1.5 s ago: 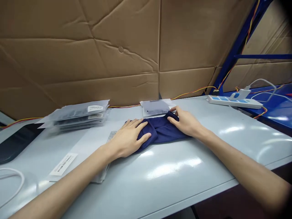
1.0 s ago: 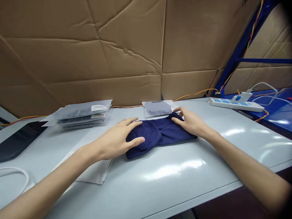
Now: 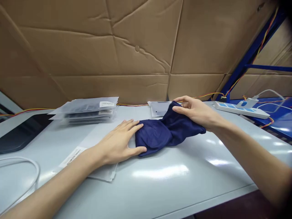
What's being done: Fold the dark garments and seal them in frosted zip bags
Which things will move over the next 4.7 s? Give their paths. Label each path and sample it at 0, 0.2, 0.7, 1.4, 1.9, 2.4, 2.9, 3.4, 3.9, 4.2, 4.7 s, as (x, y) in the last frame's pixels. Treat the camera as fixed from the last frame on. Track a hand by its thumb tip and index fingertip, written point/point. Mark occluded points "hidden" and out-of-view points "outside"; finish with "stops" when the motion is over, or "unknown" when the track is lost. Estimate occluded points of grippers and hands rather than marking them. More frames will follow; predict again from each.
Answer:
navy garment: (168, 130) (157, 134) (155, 134) (168, 143) (163, 150) (163, 155) (148, 153) (142, 154) (144, 142) (144, 139) (139, 134)
frosted zip bag: (94, 150) (94, 150) (96, 152) (115, 141) (123, 129) (127, 128) (126, 128) (127, 124) (134, 119) (139, 117) (137, 114)
left hand: (147, 149)/(143, 125) (146, 147)/(143, 122) (137, 133)/(135, 124) (137, 143)/(140, 136) (140, 136)/(141, 136) (138, 136)/(136, 138) (143, 139)/(142, 140) (137, 125)/(137, 129) (134, 128)/(131, 133) (132, 125)/(132, 128) (126, 128)/(128, 128)
right hand: (172, 108)/(171, 103) (149, 115)/(151, 107) (160, 125)/(160, 131) (167, 129)/(158, 125) (163, 134)/(162, 135) (164, 136)/(158, 136) (153, 134)/(151, 139) (146, 142)/(146, 147) (153, 138)/(142, 132) (154, 136)/(144, 130) (144, 129)/(139, 124)

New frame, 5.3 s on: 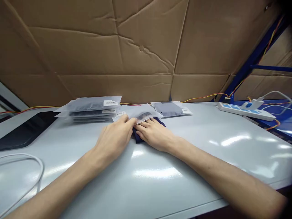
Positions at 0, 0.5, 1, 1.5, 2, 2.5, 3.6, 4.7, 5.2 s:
navy garment: (147, 129) (144, 129) (143, 121) (143, 120) (144, 119) (144, 118) (142, 119) (145, 145) (144, 143)
frosted zip bag: (139, 114) (139, 115) (142, 119) (141, 118) (142, 118) (143, 118) (140, 120) (133, 158) (133, 157)
left hand: (130, 127)/(133, 128) (137, 134)/(133, 125) (132, 129)/(128, 128) (134, 135)/(135, 127) (126, 135)/(140, 127) (139, 126)/(135, 126) (138, 129)/(134, 137) (155, 162)/(161, 138) (157, 164)/(160, 136)
right hand: (138, 132)/(133, 128) (151, 134)/(154, 121) (152, 127)/(154, 119) (156, 126)/(153, 121) (159, 122)/(155, 117) (149, 129)/(146, 126) (153, 128)/(152, 132) (164, 126)/(160, 126) (173, 117)/(173, 109)

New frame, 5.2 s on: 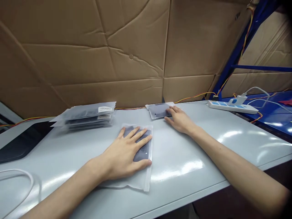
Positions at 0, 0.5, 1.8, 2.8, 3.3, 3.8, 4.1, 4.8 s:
navy garment: (138, 145) (131, 151) (84, 107) hidden hidden hidden hidden hidden
frosted zip bag: (128, 158) (130, 164) (85, 107) stops
navy garment: (160, 110) (162, 114) (160, 115) (152, 135) (152, 140) (151, 138) (146, 135) (136, 129)
frosted zip bag: (162, 110) (164, 114) (162, 115) (150, 149) (150, 151) (150, 150) (146, 145) (136, 136)
left hand: (151, 163)/(154, 136) (138, 137)/(137, 130) (71, 93)/(60, 95) (156, 143)/(150, 142) (161, 156)/(163, 133) (160, 146)/(162, 135) (156, 140)/(157, 131) (144, 130)/(144, 124)
right hand: (166, 118)/(166, 111) (164, 117)/(164, 118) (162, 123)/(163, 119) (161, 121)/(161, 121) (165, 117)/(166, 124) (164, 121)/(166, 126) (161, 126)/(164, 132) (157, 140)/(161, 144)

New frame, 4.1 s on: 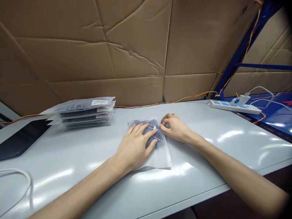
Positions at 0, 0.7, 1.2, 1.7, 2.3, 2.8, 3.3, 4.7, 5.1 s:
navy garment: (145, 134) (135, 128) (134, 128) (140, 131) (141, 130) (144, 130) (160, 127) (160, 131) (161, 131)
frosted zip bag: (145, 145) (135, 135) (135, 135) (140, 140) (142, 141) (144, 141) (144, 141) (122, 138) (119, 136)
left hand: (155, 140)/(157, 130) (143, 129)/(143, 123) (143, 130)/(143, 122) (150, 136)/(150, 126) (153, 138)/(153, 126) (154, 138)/(153, 127) (153, 136)/(147, 122) (140, 133)/(141, 131) (151, 138)/(153, 129)
right hand: (161, 125)/(164, 131) (156, 140)/(161, 144) (155, 140)/(162, 145) (158, 129)/(157, 130) (156, 129)/(157, 132) (153, 133)/(157, 134) (165, 123)/(170, 125) (155, 121)/(160, 123) (160, 113)/(162, 119)

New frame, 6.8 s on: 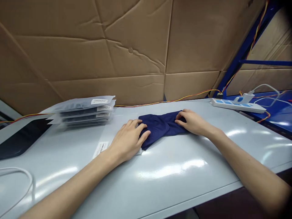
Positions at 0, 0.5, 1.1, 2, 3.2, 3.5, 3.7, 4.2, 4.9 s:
navy garment: (163, 127) (165, 123) (147, 129) (154, 127) (158, 132) (159, 133) (159, 133) (158, 132) (159, 142)
left hand: (149, 131)/(147, 128) (169, 131)/(164, 128) unknown
right hand: (177, 120)/(177, 122) (176, 119)/(174, 121) (178, 118)/(176, 121) (178, 120)/(177, 120) (187, 121)/(188, 123) (181, 121)/(182, 121) (180, 118)/(180, 117) (179, 122)/(179, 120) (181, 123)/(180, 124)

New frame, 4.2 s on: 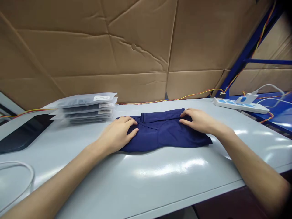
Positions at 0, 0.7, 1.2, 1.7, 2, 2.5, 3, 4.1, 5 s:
navy garment: (160, 130) (161, 140) (159, 141) (159, 141) (158, 143) (158, 139) stops
left hand: (138, 129)/(138, 126) (142, 127)/(141, 122) (144, 130)/(143, 130) (140, 112)/(141, 109) (146, 126)/(143, 121) (148, 129)/(144, 119) (148, 129)/(143, 119) (146, 126)/(143, 123) (146, 126)/(143, 124)
right hand: (181, 120)/(181, 119) (183, 121)/(182, 122) (184, 118)/(184, 121) (185, 103)/(183, 102) (176, 120)/(175, 116) stops

